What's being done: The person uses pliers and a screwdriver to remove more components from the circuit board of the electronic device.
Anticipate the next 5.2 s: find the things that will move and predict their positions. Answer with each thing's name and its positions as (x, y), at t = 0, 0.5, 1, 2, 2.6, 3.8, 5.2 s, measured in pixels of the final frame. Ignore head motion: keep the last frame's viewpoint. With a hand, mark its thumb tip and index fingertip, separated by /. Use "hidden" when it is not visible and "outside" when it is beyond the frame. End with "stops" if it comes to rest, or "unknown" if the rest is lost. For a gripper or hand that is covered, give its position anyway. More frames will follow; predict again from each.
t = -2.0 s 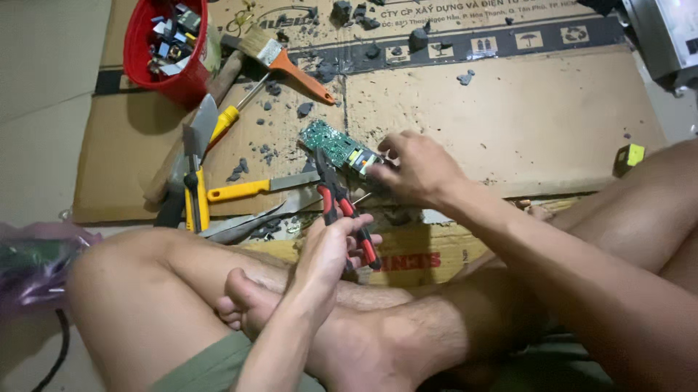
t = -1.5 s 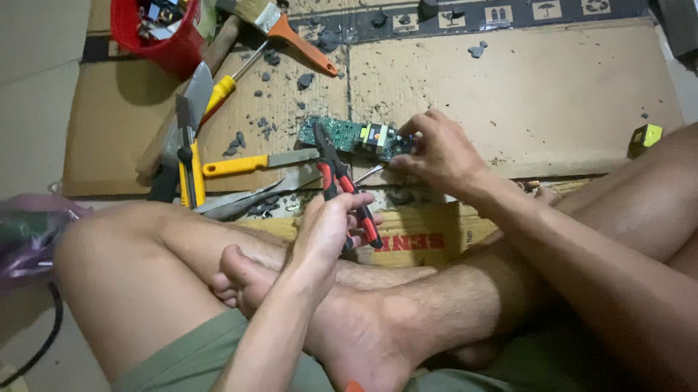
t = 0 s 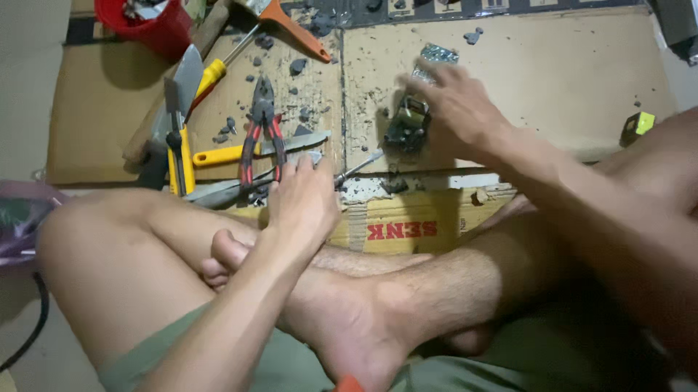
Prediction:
green circuit board: (418, 100) (422, 152) (424, 157) (429, 157) (429, 154) (418, 151) (417, 155)
small flat screwdriver with amber handle: (345, 176) (344, 154) (364, 149) hidden hidden hidden (346, 188)
left hand: (334, 198)/(332, 171) (346, 171)/(341, 172) (358, 151)/(360, 162) (361, 168)/(363, 178) (382, 177)/(380, 181) (376, 185)/(377, 189) (353, 188)/(361, 187)
right hand: (445, 102)/(401, 78) (406, 165)/(423, 135) (394, 170)/(407, 138) (396, 172)/(409, 138) (401, 166)/(410, 139) (392, 166)/(406, 136) (396, 168)/(404, 139)

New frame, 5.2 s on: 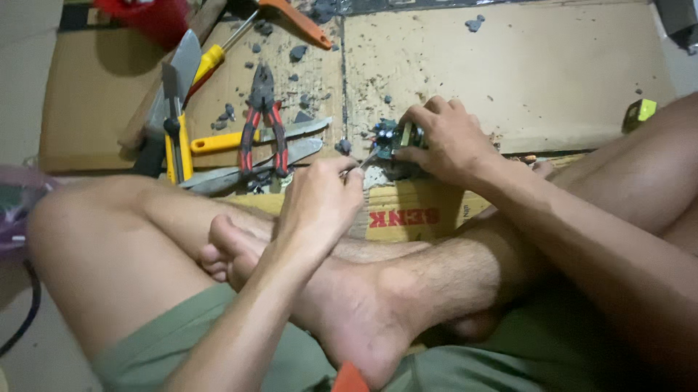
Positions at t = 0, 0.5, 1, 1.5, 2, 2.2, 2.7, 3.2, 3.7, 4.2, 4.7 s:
green circuit board: (420, 142) (424, 143) (422, 142) (433, 107) (407, 158) stops
small flat screwdriver with amber handle: (349, 171) (355, 164) (362, 178) (355, 145) (373, 144) (372, 139) (370, 145) (369, 151) (372, 150) (372, 150) (367, 156)
left hand: (356, 170)/(364, 171) (351, 174)/(359, 172) (358, 190)/(364, 180) (358, 149)/(354, 132) (370, 156)/(374, 143) (373, 162)/(379, 147) (374, 150)/(371, 139) (362, 167)/(374, 157) (371, 173)/(372, 154) (376, 169)/(379, 155) (362, 166)/(373, 158)
right hand: (398, 154)/(406, 126) (399, 156)/(406, 126) (400, 153)/(405, 125) (408, 66)/(442, 65) (379, 142)/(405, 117) (380, 143)/(406, 116) (383, 142)/(404, 115) (384, 143)/(406, 117) stops

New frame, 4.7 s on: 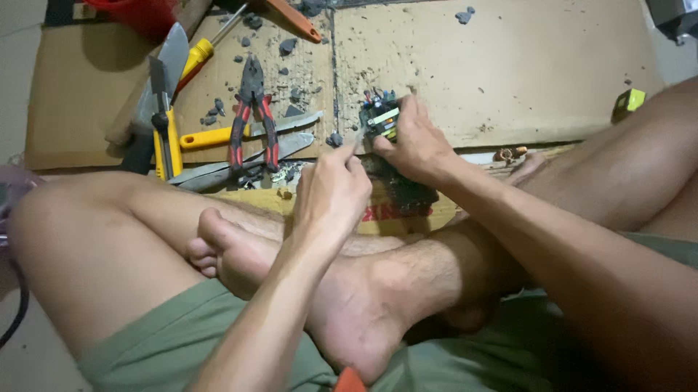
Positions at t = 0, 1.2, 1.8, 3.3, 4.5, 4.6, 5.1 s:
green circuit board: (395, 149) (396, 153) (393, 146) (390, 148) (407, 133) (407, 135) (403, 138)
small flat screwdriver with amber handle: (356, 148) (368, 136) (347, 147) (343, 123) (348, 118) (347, 125) (349, 141)
left hand: (350, 158)/(361, 150) (370, 157)/(373, 143) (346, 141)/(363, 144) (356, 129)/(347, 125) (344, 159)/(343, 141) (339, 161)/(340, 140) (353, 156)/(344, 175)
right hand: (375, 141)/(395, 111) (373, 141)/(396, 113) (372, 140)/(393, 111) (366, 147)/(377, 103) (383, 115)/(403, 106) (387, 115)/(406, 104) (386, 129)/(399, 115)

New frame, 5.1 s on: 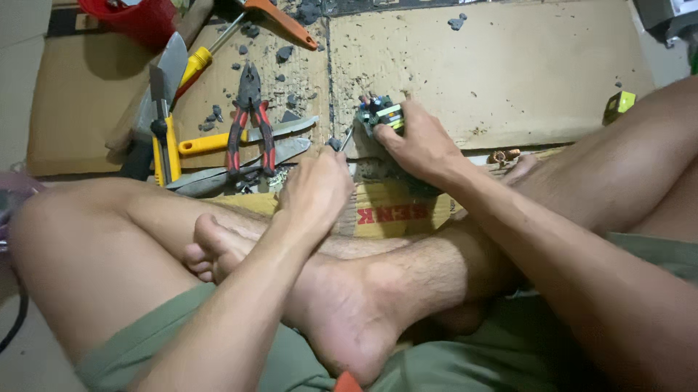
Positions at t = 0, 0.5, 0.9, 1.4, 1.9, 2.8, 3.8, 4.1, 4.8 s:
green circuit board: (397, 142) (395, 144) (397, 144) (395, 143) (395, 145) (393, 142) (397, 124) (396, 127) (401, 132)
small flat screwdriver with amber handle: (344, 146) (355, 144) (353, 142) (337, 149) (333, 149) (333, 149) (336, 139) (333, 139) (319, 169)
left hand: (347, 160)/(339, 179) (352, 159)/(347, 168) (347, 151)/(344, 160) (309, 140)/(308, 138) (328, 127)/(333, 144) (319, 143)/(316, 143) (344, 159)/(346, 166) (332, 150)/(340, 145) (283, 140)/(246, 110)
right hand: (380, 133)/(393, 120) (376, 135)/(392, 117) (377, 134)/(392, 110) (377, 137)/(394, 111) (374, 138)/(394, 110) (373, 142)/(393, 108) (384, 129)/(394, 106) (375, 130)/(390, 107) (366, 114)/(384, 109)

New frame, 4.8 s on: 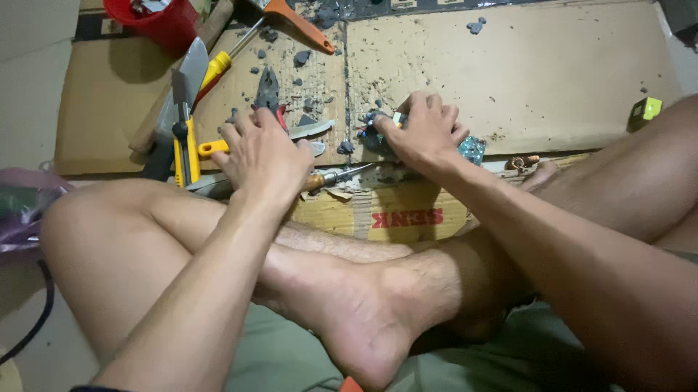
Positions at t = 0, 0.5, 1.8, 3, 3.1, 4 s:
red and black pliers: (268, 109) (285, 130) (339, 161) (360, 170) (358, 171) (377, 178)
left hand: (300, 145)/(265, 115) (281, 168)/(262, 141) (307, 176)/(327, 145) (373, 176)/(367, 186) (369, 169)/(369, 182) (387, 188)/(393, 194)
right hand: (383, 120)/(401, 115) (400, 148)/(404, 119) (406, 142)/(408, 114) (398, 141)/(407, 116) (399, 137)/(407, 114) (416, 115)/(409, 113)

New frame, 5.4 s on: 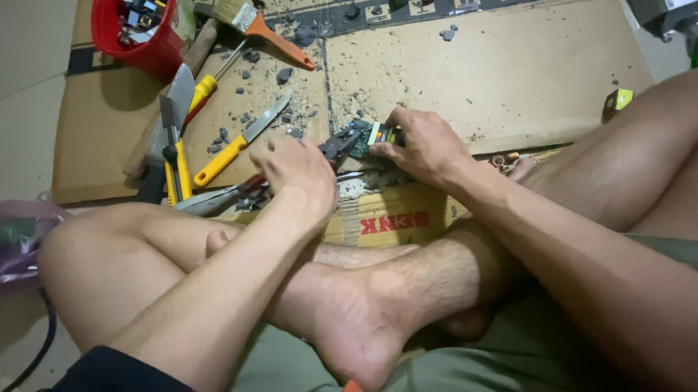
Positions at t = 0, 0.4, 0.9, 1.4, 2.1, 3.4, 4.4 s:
red and black pliers: (311, 159) (328, 166) (329, 176) (336, 189) (314, 148) (314, 150) (306, 156)
green circuit board: (393, 140) (394, 140) (394, 138) (388, 140) (388, 140) (388, 140) (397, 125)
left hand: (309, 165)/(299, 164) (337, 174)/(318, 187) (346, 181)/(354, 187) (355, 204)/(358, 209) (316, 141)/(303, 153) outside (320, 166)/(294, 167)
right hand: (374, 149)/(391, 129) (375, 150)/(391, 130) (373, 149)/(391, 130) (377, 138)/(378, 131) (436, 84)/(403, 90) (446, 71)/(417, 91) (395, 134)/(394, 108)

